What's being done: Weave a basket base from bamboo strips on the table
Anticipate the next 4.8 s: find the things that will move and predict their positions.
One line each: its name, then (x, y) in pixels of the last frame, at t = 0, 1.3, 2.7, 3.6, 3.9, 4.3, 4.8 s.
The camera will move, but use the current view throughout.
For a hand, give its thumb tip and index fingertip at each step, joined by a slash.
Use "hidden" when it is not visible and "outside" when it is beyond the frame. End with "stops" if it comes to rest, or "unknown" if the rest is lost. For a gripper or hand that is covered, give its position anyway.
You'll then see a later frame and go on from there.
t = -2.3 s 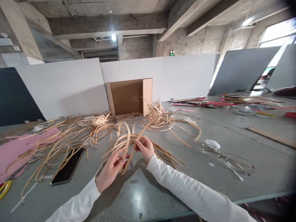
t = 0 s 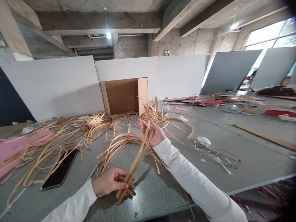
bamboo strip: (142, 157) (144, 163) (151, 156) (139, 137) (150, 128) (141, 125) (115, 147)
bamboo strip: (139, 154) (141, 159) (148, 155) (137, 137) (147, 125) (139, 123) (117, 145)
left hand: (131, 187)/(135, 181) (130, 199)/(135, 194) (130, 198)/(134, 198) (107, 152)/(110, 152) (102, 144)/(104, 138) (109, 154)/(113, 147) (110, 153)/(114, 147)
right hand: (149, 119)/(144, 120) (154, 118)/(152, 119) (172, 108)/(170, 103) (168, 110)/(163, 108) (181, 110)/(181, 111) (173, 111)/(172, 114) (151, 124)/(145, 124)

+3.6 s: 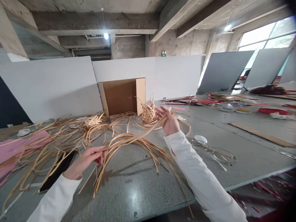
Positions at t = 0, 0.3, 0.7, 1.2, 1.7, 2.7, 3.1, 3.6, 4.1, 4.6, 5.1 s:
bamboo strip: (138, 138) (148, 128) (140, 125) (115, 147) (65, 129) (82, 128) (89, 125) (97, 130) (103, 129) (87, 129) (82, 129)
bamboo strip: (136, 137) (146, 125) (138, 123) (116, 145) (73, 129) (90, 128) (98, 128) (107, 131) (112, 139) (101, 131) (92, 131)
long bamboo strip: hidden hidden hidden hidden hidden hidden hidden hidden (137, 145) (138, 138) (136, 139)
left hand: (106, 153)/(110, 152) (101, 145)/(103, 139) (109, 155)/(112, 147) (109, 154)/(113, 148) (78, 140)/(82, 137) (90, 144)/(92, 148) (93, 146)/(96, 145) (99, 149)/(101, 145) (104, 154)/(106, 152) (98, 146)/(100, 144) (92, 143)/(92, 140)
right hand: (166, 110)/(161, 108) (179, 110)/(178, 111) (171, 111)/(170, 114) (149, 124)/(144, 124) (143, 151)/(142, 148) (139, 142)/(139, 143) (137, 142)/(139, 144) (136, 143)/(135, 142) (137, 144)/(136, 146) (138, 140)/(140, 140) (138, 137)/(137, 138)

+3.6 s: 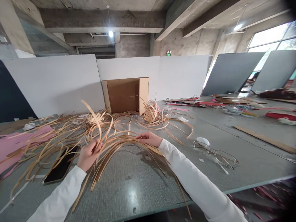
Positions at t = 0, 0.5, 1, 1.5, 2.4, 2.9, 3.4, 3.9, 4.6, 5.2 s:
bamboo strip: (99, 127) (106, 126) (90, 126) (85, 125) (84, 126) (83, 125) (48, 129) (84, 113) (109, 122) (113, 119)
bamboo strip: (109, 128) (113, 137) (103, 128) (94, 127) (94, 126) (92, 126) (53, 119) (87, 111) (112, 122) (117, 121)
long bamboo strip: hidden (138, 144) (139, 136) (137, 137) (145, 127) (151, 122) (137, 145) (131, 115) (127, 107) (125, 112)
left hand: (101, 145)/(102, 142) (105, 150)/(107, 148) (100, 143)/(102, 141) (94, 139)/(94, 136) (95, 139)/(94, 137) (89, 138)/(91, 135) (65, 128)/(68, 121) (90, 112)/(95, 104) (115, 120)/(119, 114) (121, 126)/(124, 124)
right hand: (137, 142)/(136, 140) (138, 142)/(137, 145) (139, 138)/(141, 138) (139, 135)/(138, 136) (151, 124)/(149, 124) (160, 123)/(158, 121) (145, 125)/(145, 125) (141, 94)/(143, 96) (146, 92)/(146, 91) (136, 95)/(139, 96)

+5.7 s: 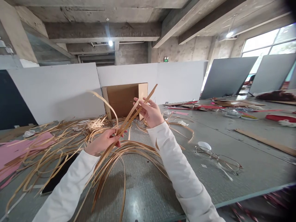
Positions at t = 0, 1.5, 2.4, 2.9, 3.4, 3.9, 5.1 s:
bamboo strip: (117, 123) (72, 127) (62, 109) (99, 131) (99, 138) (97, 141) hidden
bamboo strip: (125, 123) (86, 125) (80, 105) (105, 132) (105, 132) (104, 135) hidden
left hand: (123, 136)/(126, 135) (85, 128)/(85, 127) (80, 114)/(81, 118) (106, 145)/(104, 148) (102, 146)/(102, 144) (106, 146)/(104, 137) unknown
right hand: (139, 101)/(143, 100) (135, 110)/(132, 107) (126, 178)/(123, 176) (141, 148)/(141, 150) (140, 142)/(135, 140) (142, 155)/(139, 155) (139, 160)/(135, 160)

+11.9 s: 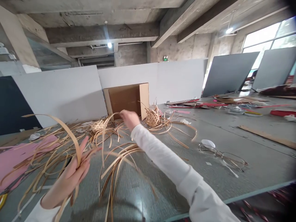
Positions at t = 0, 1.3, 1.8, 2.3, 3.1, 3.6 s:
bamboo strip: (116, 113) (171, 119) (168, 121) (166, 122) (173, 116) (178, 118)
thin bamboo strip: hidden hidden hidden hidden (75, 142) (66, 139)
left hand: (91, 159)/(88, 138) (105, 148)/(107, 144) unknown
right hand: (122, 116)/(121, 116) (172, 123)/(170, 122) (169, 125)/(167, 124) (167, 126)/(165, 126) (168, 123)/(169, 123) (175, 120)/(176, 120)

